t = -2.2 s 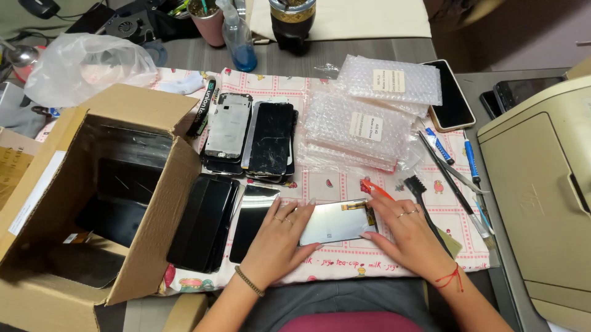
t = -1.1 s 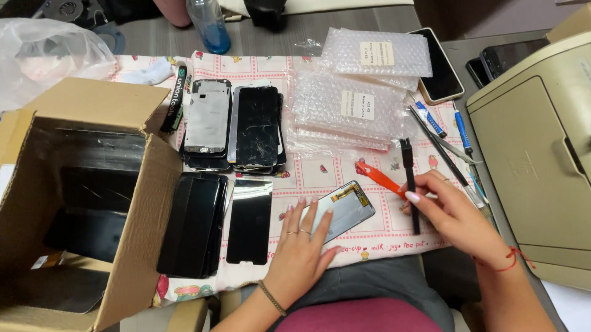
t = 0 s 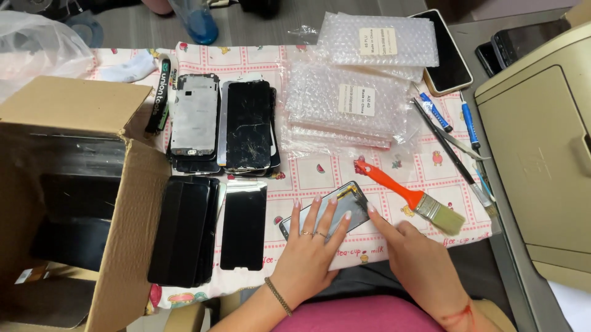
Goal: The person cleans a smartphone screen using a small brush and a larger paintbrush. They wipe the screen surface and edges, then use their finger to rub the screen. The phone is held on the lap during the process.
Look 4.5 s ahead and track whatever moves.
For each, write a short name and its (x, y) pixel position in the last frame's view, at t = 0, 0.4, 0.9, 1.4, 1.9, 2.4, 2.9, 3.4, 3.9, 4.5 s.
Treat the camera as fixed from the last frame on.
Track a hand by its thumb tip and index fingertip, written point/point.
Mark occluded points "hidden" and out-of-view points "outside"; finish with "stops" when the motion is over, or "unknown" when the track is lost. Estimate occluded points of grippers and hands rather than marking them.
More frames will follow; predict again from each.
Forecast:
small black brush: (369, 207) (367, 206) (368, 201) (358, 185) (361, 191) (365, 201) (367, 214) (349, 207) (355, 196) (364, 191)
right hand: (393, 243)/(372, 211) (388, 236)/(373, 209) (387, 228)/(371, 199) (384, 213)/(365, 183) (384, 221)/(366, 189) (384, 228)/(373, 200) (387, 243)/(376, 215) (367, 229)/(355, 203) (373, 222)/(360, 192) (383, 213)/(373, 187)

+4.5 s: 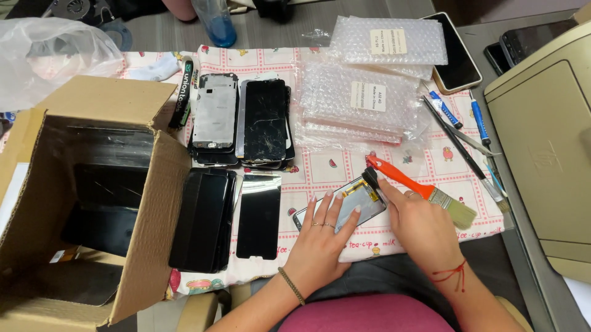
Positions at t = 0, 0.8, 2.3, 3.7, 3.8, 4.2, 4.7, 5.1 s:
silver-backed phone screen with flex cable: (340, 207) (339, 207) (337, 209) (341, 207) (341, 207) (343, 206) (350, 204) (355, 208)
small black brush: (375, 183) (369, 178) (365, 179) (373, 189) (382, 201) (413, 175) (453, 174) (419, 192)
orange-handled paintbrush: (421, 189) (421, 189) (421, 189) (421, 189) (421, 189) (414, 185) (446, 182) (455, 178)
left hand: (348, 260)/(359, 212) (349, 262)/(360, 212) (349, 264)/(360, 214) (353, 262)/(361, 213) (354, 261)/(361, 211) (361, 266)/(362, 210) (354, 231)/(364, 211) (359, 237)/(359, 213)
right hand: (393, 205)/(383, 181) (385, 201)/(376, 176) (383, 200)/(370, 172) (390, 214)/(381, 188) (403, 227)/(391, 201) (411, 195)/(420, 170) (447, 194)/(457, 170) (423, 203)/(415, 187)

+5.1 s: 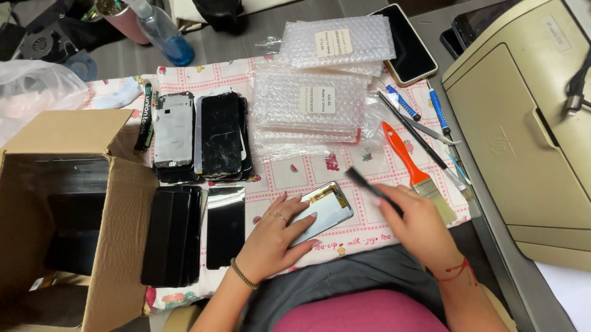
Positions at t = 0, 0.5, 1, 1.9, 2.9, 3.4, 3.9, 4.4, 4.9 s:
small black brush: (376, 192) (339, 225) (346, 225) (354, 203) (355, 202) (352, 189) (350, 190) (359, 201) (364, 203)
left hand: (316, 242)/(315, 218) (320, 241)/(313, 194) (318, 242)/(310, 199) (317, 240)/(326, 220) stops
right hand: (379, 203)/(373, 186) (345, 232)/(349, 228) (356, 229)/(356, 215) (379, 232)/(362, 205) (351, 210)/(349, 191) (350, 197)/(343, 178) (348, 199)/(342, 180) (355, 209)/(353, 189) (362, 212)/(356, 191)

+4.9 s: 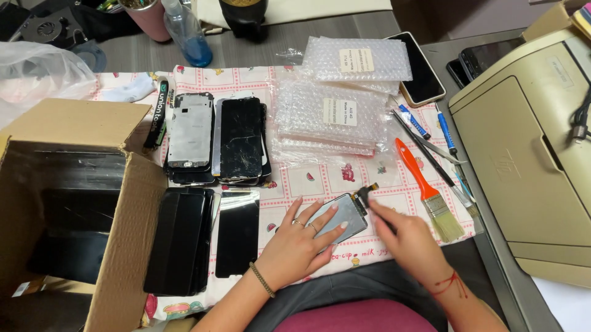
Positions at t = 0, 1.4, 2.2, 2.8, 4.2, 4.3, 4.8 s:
small black brush: (379, 214) (387, 202) (369, 221) (367, 219) (357, 200) (365, 207) (356, 198)
right hand: (376, 223)/(370, 202) (386, 211)/(380, 186) (369, 229)/(357, 202) (366, 226)/(355, 200) (357, 208)/(349, 183) (365, 215)/(357, 188) (356, 207)/(347, 179)

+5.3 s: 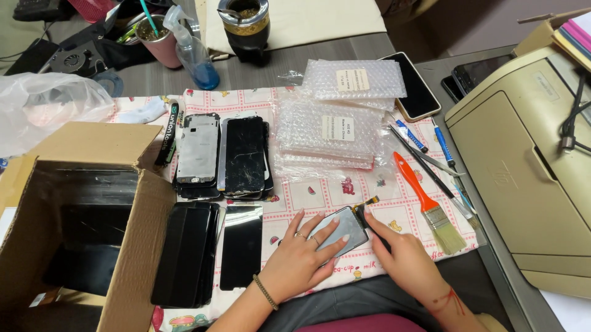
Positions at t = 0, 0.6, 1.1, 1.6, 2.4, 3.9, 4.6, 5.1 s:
small black brush: (374, 231) (376, 233) (385, 243) (392, 218) (374, 242) (331, 220) (308, 188) (289, 191)
left hand: (336, 260)/(347, 241) (335, 261)/(346, 241) (336, 260)/(346, 241) (335, 259)/(346, 241) (301, 268)/(286, 229) (305, 264)/(270, 224) (325, 284)/(339, 265) (326, 280)/(336, 264)
right hand: (375, 240)/(365, 213) (374, 238)/(365, 212) (383, 251)/(376, 224) (389, 222)/(384, 200) (372, 247)/(359, 223) (335, 230)/(325, 208) (284, 220)/(304, 212) (282, 255)/(297, 222)

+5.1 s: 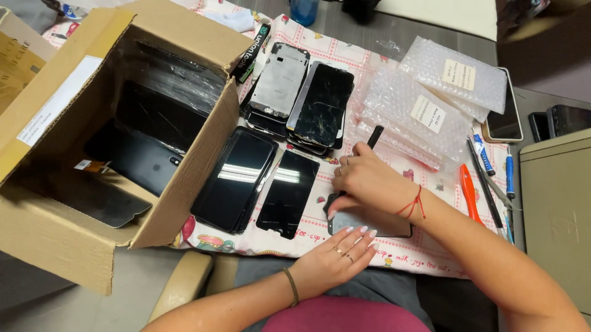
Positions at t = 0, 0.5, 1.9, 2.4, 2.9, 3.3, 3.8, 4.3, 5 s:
small black brush: (358, 162) (357, 185) (373, 167) (367, 191) (383, 163) (391, 164) (468, 196) (486, 199) (486, 199)
long thin black paintbrush: (487, 191) (487, 191) (487, 191) (487, 191) (487, 191) (487, 191) (487, 191) (483, 201) (525, 287)
right hand: (329, 220)/(351, 195) (328, 236)/(354, 215) (331, 206)/(361, 191) (327, 237)/(355, 218) (322, 204)/(349, 186) (324, 200)/(355, 184) (444, 205)/(450, 195) (495, 233)/(503, 216) (462, 220)/(471, 214)

